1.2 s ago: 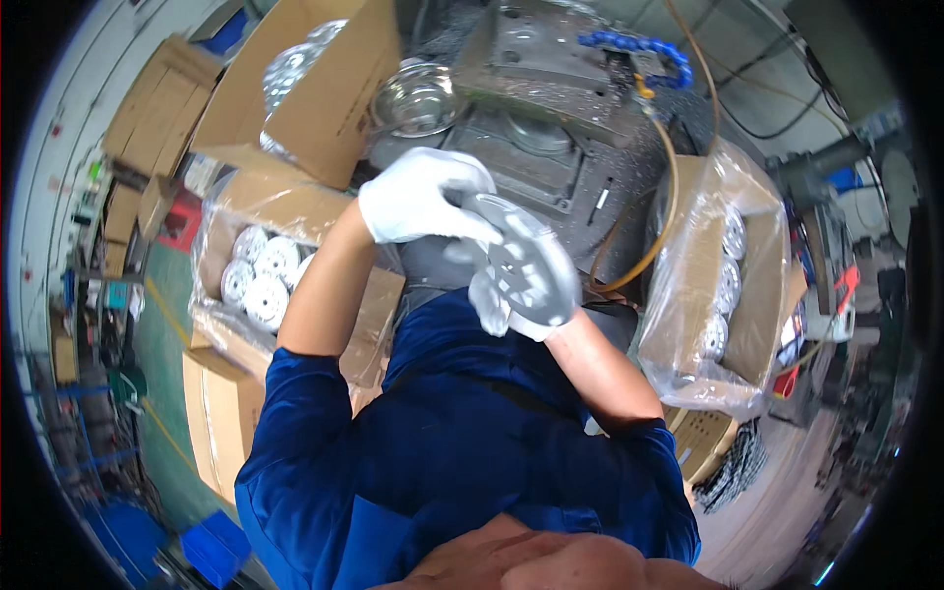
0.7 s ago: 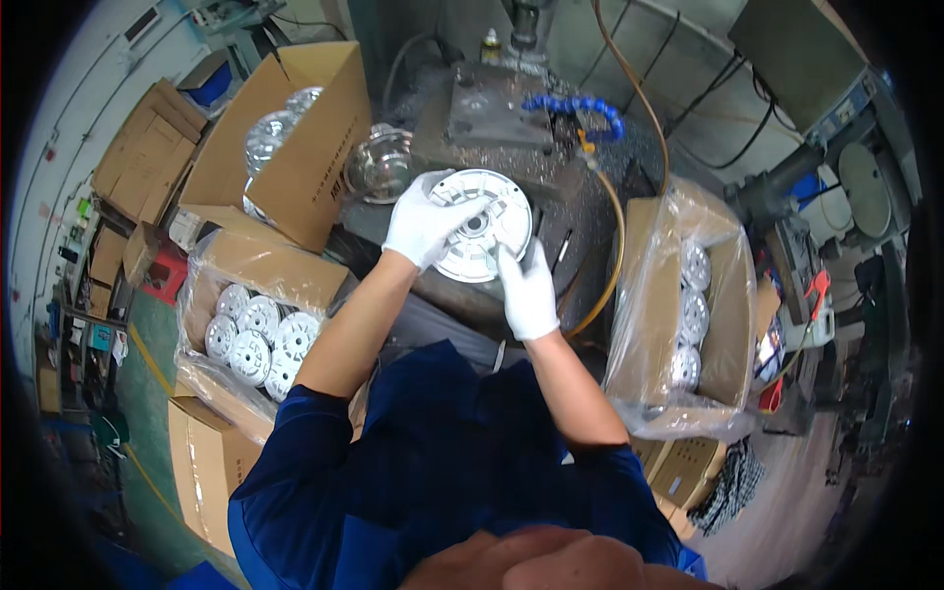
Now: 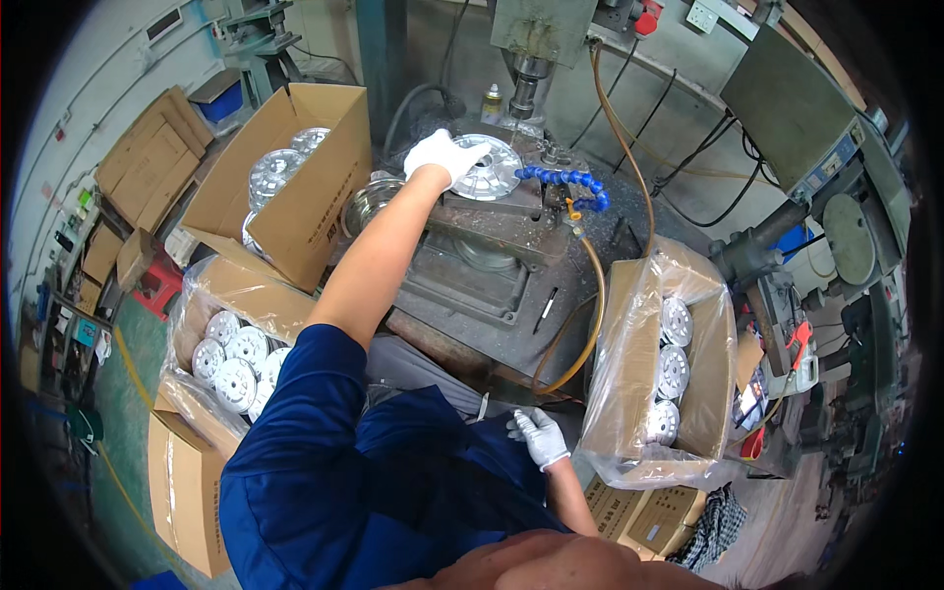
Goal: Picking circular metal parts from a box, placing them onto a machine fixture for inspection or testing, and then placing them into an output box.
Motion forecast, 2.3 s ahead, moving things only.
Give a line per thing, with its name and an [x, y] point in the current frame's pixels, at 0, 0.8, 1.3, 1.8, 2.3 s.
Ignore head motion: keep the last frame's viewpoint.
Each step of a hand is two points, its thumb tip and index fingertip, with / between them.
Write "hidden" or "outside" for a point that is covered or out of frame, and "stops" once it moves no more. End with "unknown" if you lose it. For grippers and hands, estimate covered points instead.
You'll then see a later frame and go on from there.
right hand: [516, 414]/[512, 413] [496, 412]/[486, 413] [513, 399]/[493, 401] stops

